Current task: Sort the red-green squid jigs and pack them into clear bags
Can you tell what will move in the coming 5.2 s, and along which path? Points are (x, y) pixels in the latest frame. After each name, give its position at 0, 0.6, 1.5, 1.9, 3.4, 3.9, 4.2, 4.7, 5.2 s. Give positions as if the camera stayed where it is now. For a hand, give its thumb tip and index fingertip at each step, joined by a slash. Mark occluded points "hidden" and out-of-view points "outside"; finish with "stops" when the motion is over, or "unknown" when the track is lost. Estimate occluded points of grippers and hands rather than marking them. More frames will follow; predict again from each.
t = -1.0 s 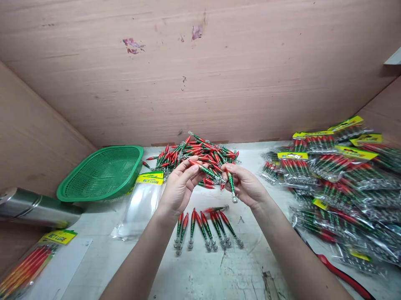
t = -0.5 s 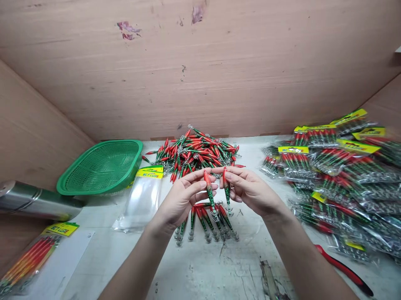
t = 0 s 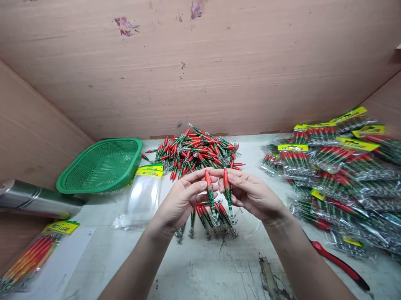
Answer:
red-green squid jig: (211, 196) (172, 225) (173, 225) (173, 225) (173, 225) (173, 225) (173, 225) hidden hidden
red-green squid jig: (228, 195) (237, 220) (235, 217) stops
red-green squid jig: (216, 200) (216, 200) (247, 207) (253, 229) (240, 221) stops
red-green squid jig: hidden hidden (197, 140) (194, 138) (174, 133) (177, 150) (184, 169) (204, 190) (207, 193)
red-green squid jig: hidden hidden hidden hidden (204, 144) (195, 130) (217, 161) (220, 186) (217, 189)
left hand: (209, 183)/(213, 170) (175, 212)/(178, 205) (194, 143)/(199, 141) (189, 139)/(192, 136) (170, 129)/(168, 126) (168, 149)/(166, 148) (173, 163)/(171, 159) (201, 178)/(204, 168) (204, 181)/(206, 170)
right hand: (227, 175)/(211, 173) (229, 201)/(228, 197) (242, 198)/(245, 199) (242, 220)/(246, 217) (207, 147)/(204, 154) (205, 127)/(203, 133) (230, 143)/(227, 152) (228, 165)/(224, 174) (225, 169)/(220, 179)

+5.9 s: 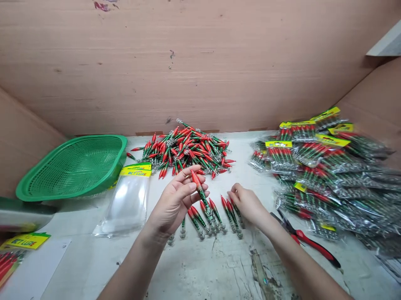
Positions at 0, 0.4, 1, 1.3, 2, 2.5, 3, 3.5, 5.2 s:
red and black pliers: (300, 238) (295, 240) (281, 255) (257, 253) (253, 254) (245, 253) (244, 248) (241, 247) (223, 287)
red-green squid jig: (202, 193) (206, 193) (208, 202) (206, 202) (205, 207) (201, 209) (198, 207) (198, 209) (197, 200)
left hand: (199, 185)/(199, 169) (203, 187)/(205, 173) (209, 193)/(211, 179) (209, 192)/(209, 179) (210, 194)/(214, 180) (208, 197)/(213, 182) (205, 195)/(209, 179) (204, 199)/(210, 180) (200, 190)/(202, 179)
right hand: (232, 191)/(233, 195) (286, 246)/(298, 239) (274, 263)/(276, 267) (251, 263)/(256, 269) (249, 264)/(256, 273) (246, 262)/(254, 274) (244, 259)/(248, 266) (245, 263)/(250, 266) (227, 282)/(231, 292)

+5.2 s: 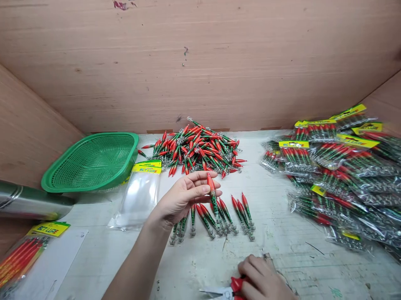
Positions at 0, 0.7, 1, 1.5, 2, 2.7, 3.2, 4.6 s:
red and black pliers: (237, 289) (255, 274) stops
red-green squid jig: hidden (264, 213) (262, 214) (273, 207) stops
red-green squid jig: hidden hidden hidden hidden (191, 137) (170, 131) (202, 171) (215, 187)
red-green squid jig: hidden hidden hidden hidden (217, 143) (235, 145) (246, 157) (243, 169)
left hand: (214, 189)/(215, 178) (226, 196)/(224, 190) (191, 175)/(192, 172) (192, 159)/(194, 154) (188, 140)/(193, 139) (171, 125)/(171, 129) (201, 160)/(204, 161) (220, 175)/(217, 174)
right hand: (239, 284)/(243, 296) (251, 211)/(264, 220) (249, 195)/(259, 206) (203, 157)/(205, 157) (211, 147)/(217, 150) (227, 143)/(234, 148) (244, 155)/(237, 160) (234, 168)/(231, 170)

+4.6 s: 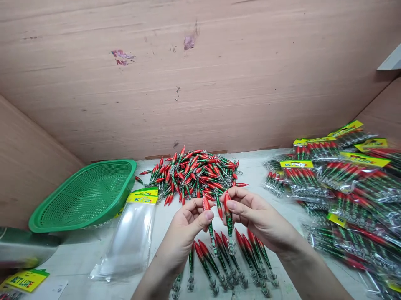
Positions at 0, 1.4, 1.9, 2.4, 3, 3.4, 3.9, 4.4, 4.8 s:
red-green squid jig: (210, 225) (220, 222) (216, 218) (218, 223) (228, 232) (230, 236) stops
red-green squid jig: (229, 221) (297, 260) (263, 255) stops
left hand: (215, 211)/(212, 207) (217, 225)/(207, 221) (214, 225)/(218, 217) (221, 230)/(226, 218) (228, 242)/(236, 228) (226, 239)/(236, 230) (233, 243)/(237, 230) (236, 246)/(240, 241) (233, 247)/(238, 235)
right hand: (228, 203)/(228, 204) (268, 230)/(276, 232) unknown

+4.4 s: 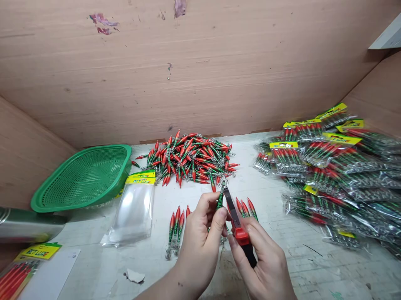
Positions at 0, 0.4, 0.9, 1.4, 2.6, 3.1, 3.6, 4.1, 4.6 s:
red and black pliers: (242, 236) (239, 235) (243, 234) (244, 235) (248, 246) outside stops
red-green squid jig: (220, 202) (219, 202) (220, 200) (218, 200) (203, 192) (230, 210) (294, 222) (268, 230) (268, 230)
red-green squid jig: hidden hidden hidden hidden hidden hidden hidden (211, 178) (192, 179)
left hand: (225, 208)/(229, 205) (223, 210)/(227, 202) (224, 207)/(228, 197) (224, 207)/(225, 199) (209, 195)/(212, 190) (237, 212)/(231, 207) (247, 298)/outside (216, 184)/(212, 186) (196, 178)/(198, 180)
right hand: (234, 240)/(232, 246) (234, 238)/(232, 245) (233, 238)/(226, 240) (234, 240)/(230, 242) (240, 253)/(245, 268) (238, 285)/(243, 256) (278, 210)/(291, 215) (235, 172)/(240, 176) (207, 171)/(206, 176)

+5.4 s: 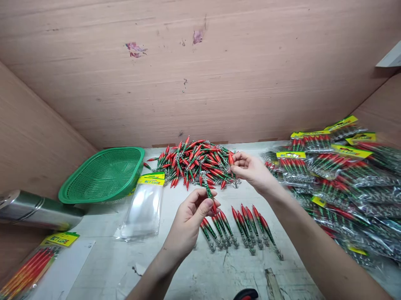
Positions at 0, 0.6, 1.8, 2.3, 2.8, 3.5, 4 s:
red and black pliers: (244, 296) (244, 296) (244, 296) hidden hidden (248, 254) (245, 254)
red-green squid jig: (210, 194) (216, 199) (209, 213) (199, 204) (196, 206) (207, 225) (210, 230)
red-green squid jig: (232, 166) (246, 183) (225, 211) (217, 212) (209, 211) (223, 211) (223, 212)
left hand: (213, 198)/(215, 196) (221, 205)/(219, 207) (225, 215)/(221, 205) (217, 207)/(214, 203) (214, 204)/(210, 206) (222, 218)/(221, 223) (219, 220)/(222, 221)
right hand: (229, 168)/(231, 165) (250, 177)/(242, 173) (231, 218)/(235, 220) unknown

